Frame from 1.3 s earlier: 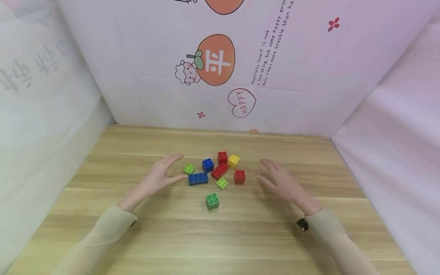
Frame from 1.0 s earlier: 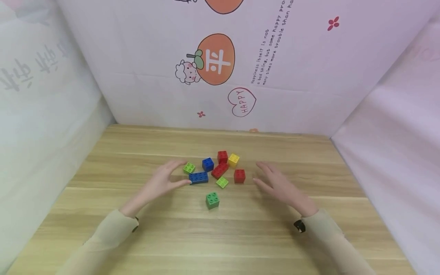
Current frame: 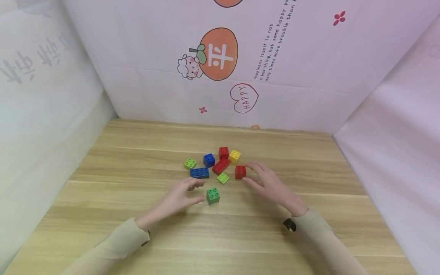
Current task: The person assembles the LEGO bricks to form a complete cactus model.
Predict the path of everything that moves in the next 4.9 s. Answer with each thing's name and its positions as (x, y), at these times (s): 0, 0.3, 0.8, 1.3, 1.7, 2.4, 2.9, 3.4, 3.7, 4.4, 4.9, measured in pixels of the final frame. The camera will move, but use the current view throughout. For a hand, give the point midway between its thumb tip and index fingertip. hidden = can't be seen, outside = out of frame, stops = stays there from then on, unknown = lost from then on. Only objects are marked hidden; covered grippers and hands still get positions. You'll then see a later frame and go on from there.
left hand: (209, 191) (213, 194) (215, 195) (216, 196) (213, 198) stops
right hand: (248, 172) (246, 173) (242, 176) (240, 178) (233, 178) (216, 171) (209, 170) (206, 170) (206, 172) (204, 173) (210, 174)

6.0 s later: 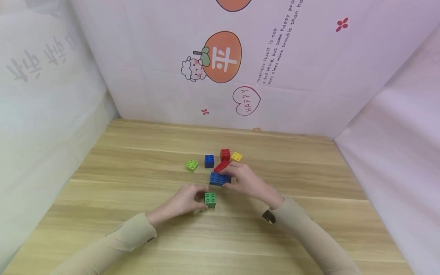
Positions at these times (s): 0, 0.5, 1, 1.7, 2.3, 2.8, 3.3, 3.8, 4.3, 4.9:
long blue brick: (220, 180) (223, 186) (221, 190) (219, 194) stops
right hand: (226, 180) (229, 187) (227, 191) (223, 196) stops

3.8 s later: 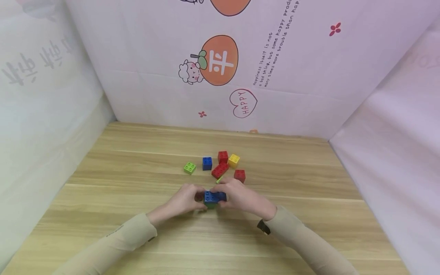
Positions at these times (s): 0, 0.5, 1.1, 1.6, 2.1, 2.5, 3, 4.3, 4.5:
left hand: (213, 204) (212, 204) (212, 203) (212, 203) (213, 203) (210, 202) (197, 179) (196, 170) (197, 171)

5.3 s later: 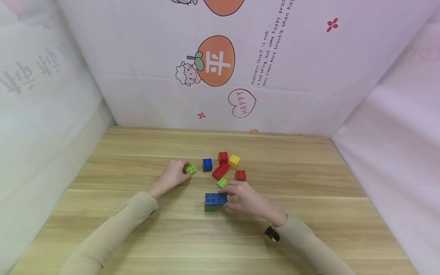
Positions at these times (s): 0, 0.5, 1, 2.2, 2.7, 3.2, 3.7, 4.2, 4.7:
lime green square brick: (190, 170) (190, 170) (192, 174) (201, 183) (206, 185) (208, 190) (209, 194) stops
left hand: (195, 171) (195, 171) (197, 174) (205, 185) (211, 187) (213, 191) (214, 194) stops

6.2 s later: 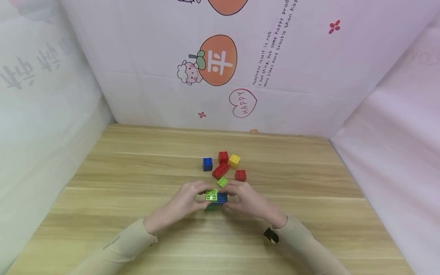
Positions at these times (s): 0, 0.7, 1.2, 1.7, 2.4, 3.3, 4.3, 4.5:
left hand: (218, 196) (217, 197) (217, 197) (217, 197) (218, 191) (214, 177) (224, 173) (224, 173)

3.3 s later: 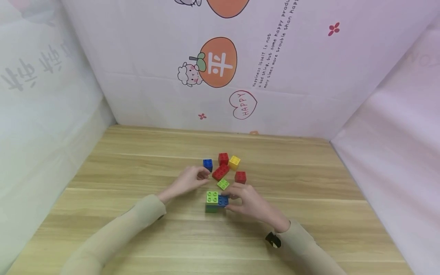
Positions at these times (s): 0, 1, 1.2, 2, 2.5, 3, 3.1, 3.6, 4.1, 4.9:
long red brick: (221, 173) (222, 171) (221, 170) (216, 173) (213, 174) (209, 173) (208, 174) (209, 175) (207, 177) (207, 183)
left hand: (214, 178) (224, 174) (224, 174) (218, 176) (215, 174) (211, 174) (210, 174) (210, 176) (208, 178) (208, 185)

